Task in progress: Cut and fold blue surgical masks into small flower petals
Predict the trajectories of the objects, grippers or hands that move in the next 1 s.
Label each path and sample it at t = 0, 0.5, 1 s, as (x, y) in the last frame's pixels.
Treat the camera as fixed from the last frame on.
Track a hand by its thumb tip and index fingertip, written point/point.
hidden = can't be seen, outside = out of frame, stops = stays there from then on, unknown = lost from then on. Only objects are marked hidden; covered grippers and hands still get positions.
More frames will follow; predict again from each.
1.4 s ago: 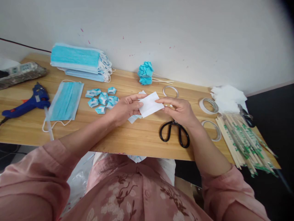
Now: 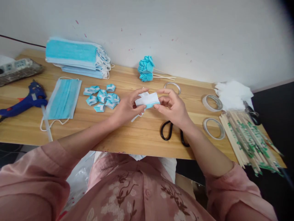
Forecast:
left hand: (147, 108)/(149, 90) (146, 107)/(148, 89) (153, 106)/(152, 106)

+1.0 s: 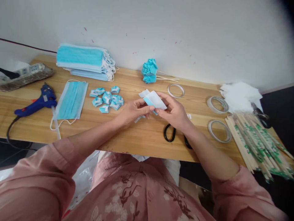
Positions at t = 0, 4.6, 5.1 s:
blue and white mask piece: (154, 101) (154, 94) (140, 81)
left hand: (157, 107)/(155, 107) (153, 93)/(148, 102) (139, 82)/(136, 87)
right hand: (154, 110)/(153, 94) (186, 130)/(191, 116) unknown

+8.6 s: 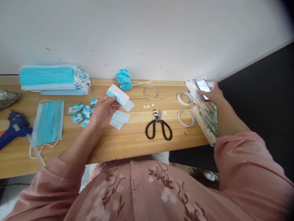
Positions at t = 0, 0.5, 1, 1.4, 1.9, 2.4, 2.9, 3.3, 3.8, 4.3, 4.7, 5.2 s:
blue and white mask piece: (118, 95) (116, 94) (119, 93) (122, 93) (118, 94) (121, 96) (123, 98) (125, 99) (125, 99) (127, 101) (129, 100) (131, 102)
left hand: (116, 97)/(115, 99) (116, 94)/(112, 99) (119, 95)/(114, 102) (122, 96)/(118, 101) (117, 90)/(118, 96) (120, 94)/(122, 99) (127, 102)/(127, 100) (128, 102)/(128, 102) (131, 105)/(130, 101) (130, 105)/(129, 101) (129, 106)/(128, 96) (130, 104)/(127, 109)

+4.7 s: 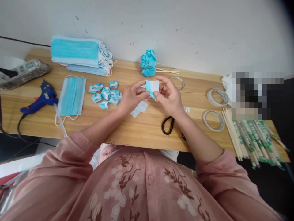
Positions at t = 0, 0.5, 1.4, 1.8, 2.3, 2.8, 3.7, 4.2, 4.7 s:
blue and white mask piece: (152, 88) (154, 89) (150, 96) (147, 95) (147, 95) (147, 95) (148, 96) (147, 96) (150, 97)
left hand: (151, 94)/(151, 83) (152, 92)/(147, 96) (150, 92)/(146, 99) (149, 90)/(145, 98) (151, 90)/(146, 98) (152, 90)/(147, 97) (149, 89)/(147, 95) (151, 90)/(147, 96) (154, 91)/(149, 98)
right hand: (152, 93)/(154, 78) (153, 94)/(152, 81) (155, 91)/(155, 91) (155, 95)/(151, 96) (155, 95)/(150, 97) (155, 95)/(150, 98) (154, 90)/(152, 98) (151, 95)/(152, 100) (148, 98)/(152, 103)

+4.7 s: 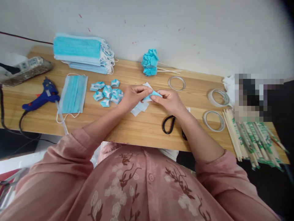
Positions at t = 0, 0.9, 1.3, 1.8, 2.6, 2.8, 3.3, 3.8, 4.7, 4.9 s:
left hand: (156, 90)/(151, 97) (152, 89)/(146, 98) (152, 91)/(150, 96) (151, 89)/(148, 94) (150, 89)/(147, 94) (149, 88)/(148, 94) (150, 89)/(148, 93) (152, 89)/(148, 94) (155, 90)/(148, 95) (152, 90)/(147, 95)
right hand: (150, 97)/(153, 102) (151, 96)/(155, 102) (151, 97)/(155, 102) (155, 90)/(154, 93) (157, 89)/(158, 87) (157, 91)/(155, 92) (155, 94)/(152, 96) stops

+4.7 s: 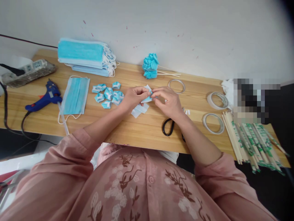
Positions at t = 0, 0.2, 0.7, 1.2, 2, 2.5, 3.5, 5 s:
blue and white mask piece: (148, 96) (148, 96) (151, 95) (152, 96) (154, 94) (153, 96) (152, 96) (151, 98)
left hand: (155, 93)/(148, 97) (152, 92)/(147, 97) (152, 92)/(148, 96) (152, 85)/(149, 95) (155, 94)/(148, 97) (155, 92)/(150, 92) (150, 94)/(147, 98) (154, 92)/(146, 98)
right hand: (154, 98)/(150, 100) (155, 98)/(151, 100) (151, 97)/(151, 100) (152, 100)/(154, 102) (152, 97)/(156, 101) (152, 99)/(155, 102) (152, 100)/(154, 103) (155, 91)/(157, 97)

